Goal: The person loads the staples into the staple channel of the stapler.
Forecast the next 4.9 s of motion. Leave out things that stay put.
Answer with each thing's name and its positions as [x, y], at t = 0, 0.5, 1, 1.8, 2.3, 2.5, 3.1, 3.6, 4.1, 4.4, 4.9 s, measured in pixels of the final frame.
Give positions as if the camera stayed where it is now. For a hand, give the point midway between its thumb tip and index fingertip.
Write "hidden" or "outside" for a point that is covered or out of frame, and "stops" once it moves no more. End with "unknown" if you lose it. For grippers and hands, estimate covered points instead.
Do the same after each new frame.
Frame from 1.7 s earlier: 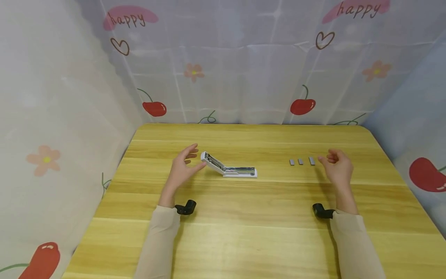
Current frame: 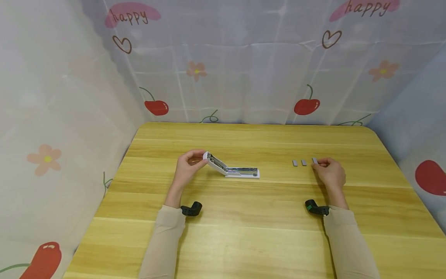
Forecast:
longer silver staple strip: [315, 161] [315, 161] [315, 160] [315, 157] [308, 153] [303, 153] [279, 155] [265, 157] [254, 160] [248, 162] [242, 166]
right hand: [318, 163] [319, 164] [320, 163] [320, 158] [312, 155] [307, 154] [284, 155] [271, 158] [258, 161] [252, 163] [245, 167]

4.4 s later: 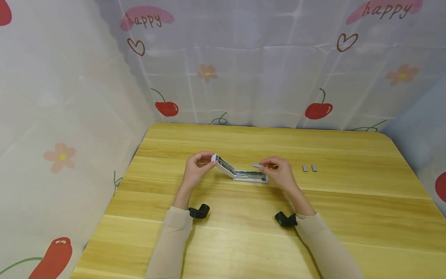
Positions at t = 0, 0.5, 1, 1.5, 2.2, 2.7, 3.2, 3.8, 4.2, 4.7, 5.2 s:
longer silver staple strip: [257, 165] [251, 169] [247, 171] stops
right hand: [261, 166] [254, 170] [250, 172] [250, 172] [249, 172] [250, 173] [249, 173] [248, 174] [252, 171] [276, 163] [312, 154]

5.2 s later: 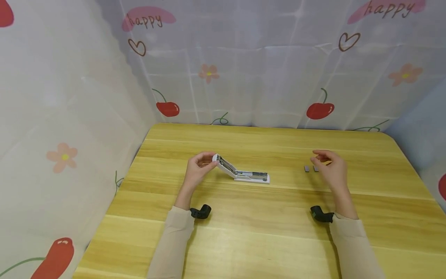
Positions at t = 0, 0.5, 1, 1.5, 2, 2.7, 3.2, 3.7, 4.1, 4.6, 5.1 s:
short silver staple strip: [316, 169] [316, 169] [316, 169] [315, 168] [316, 168] [317, 166] [319, 164] [318, 162] [314, 160] [303, 159] [288, 160]
right hand: [314, 154] [325, 157] [322, 164] [319, 168] [319, 169] [321, 166] [323, 165] [322, 163] [318, 161] [307, 159] [293, 161]

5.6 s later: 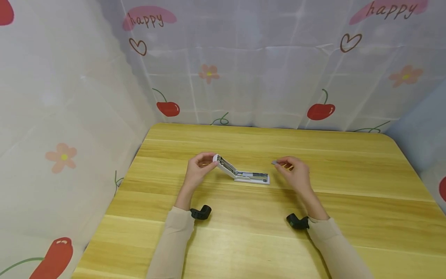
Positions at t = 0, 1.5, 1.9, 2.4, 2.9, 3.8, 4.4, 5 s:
short silver staple strip: [275, 163] [256, 172] [256, 173] [256, 174] [255, 174] hidden hidden hidden
right hand: [278, 163] [259, 173] [259, 174] [259, 174] [258, 175] [265, 168] [304, 156] [311, 165]

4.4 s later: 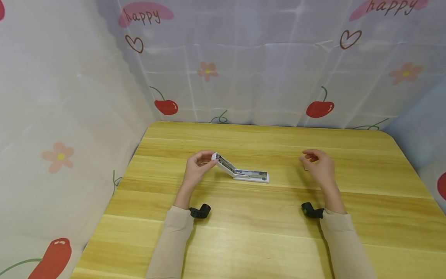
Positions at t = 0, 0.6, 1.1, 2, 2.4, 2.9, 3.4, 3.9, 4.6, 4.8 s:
short silver staple strip: [305, 168] [305, 168] [306, 167] [305, 166] [305, 161] [304, 160] [298, 158] [289, 159] [272, 163] [267, 164]
right hand: [303, 155] [310, 163] [308, 168] [309, 167] [309, 161] [308, 160] [302, 159] [294, 159] [275, 163] [272, 165]

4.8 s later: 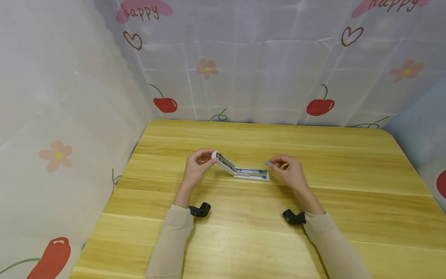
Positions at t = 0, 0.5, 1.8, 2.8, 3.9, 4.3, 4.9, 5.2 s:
short silver staple strip: [268, 163] [264, 166] [262, 171] [262, 172] hidden hidden hidden hidden
right hand: [272, 163] [268, 167] [265, 172] [265, 172] [268, 176] stops

